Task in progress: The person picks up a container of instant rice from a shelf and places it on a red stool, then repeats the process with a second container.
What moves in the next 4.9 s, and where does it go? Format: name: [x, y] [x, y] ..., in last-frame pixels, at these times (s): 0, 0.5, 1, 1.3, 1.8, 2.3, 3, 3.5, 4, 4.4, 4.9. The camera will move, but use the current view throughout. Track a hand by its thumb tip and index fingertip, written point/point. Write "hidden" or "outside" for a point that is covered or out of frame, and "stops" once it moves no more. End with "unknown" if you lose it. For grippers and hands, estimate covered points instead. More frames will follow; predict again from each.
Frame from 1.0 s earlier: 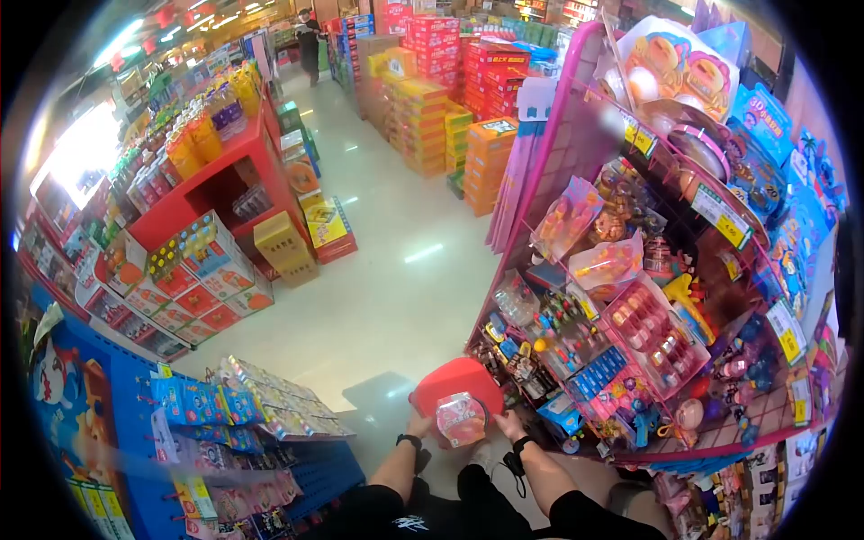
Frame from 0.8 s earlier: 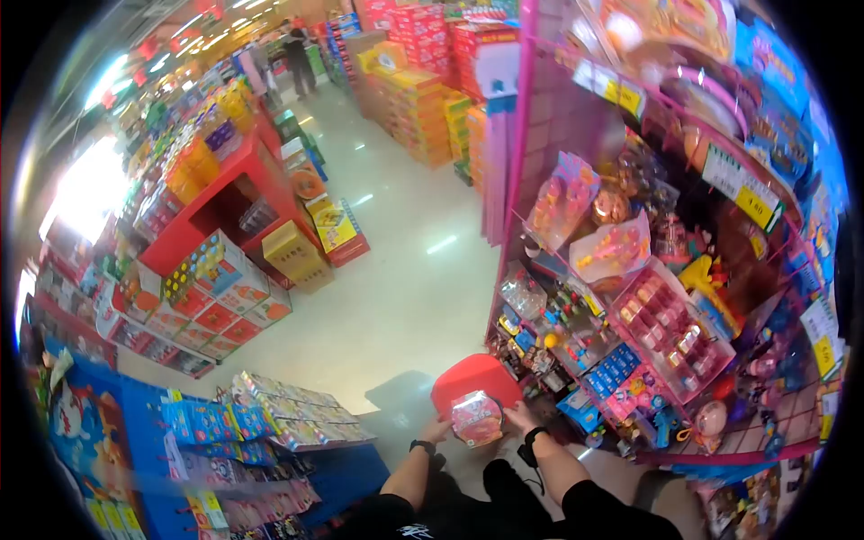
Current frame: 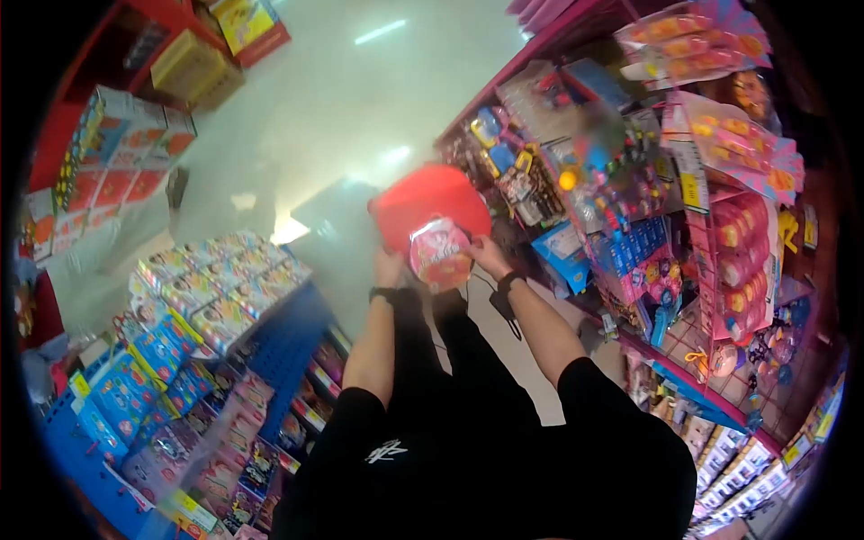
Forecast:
pink instant rice container: [440, 252] [438, 261] [437, 355] [452, 436] [465, 485] [478, 496] [481, 513] outside outside outside outside
left hand: [400, 250]/[393, 243] [421, 271]/[413, 270] [432, 382]/[427, 377] [461, 448]/[456, 441] [493, 485]/[487, 481] [503, 486]/[503, 484] [504, 497]/[509, 496] outside outside outside outside
right hand: [465, 245]/[472, 236] [459, 253]/[466, 250] [452, 332]/[459, 327] [449, 425]/[452, 417] [445, 483]/[438, 480] [448, 499]/[441, 501] [447, 516]/[442, 521] outside outside outside outside

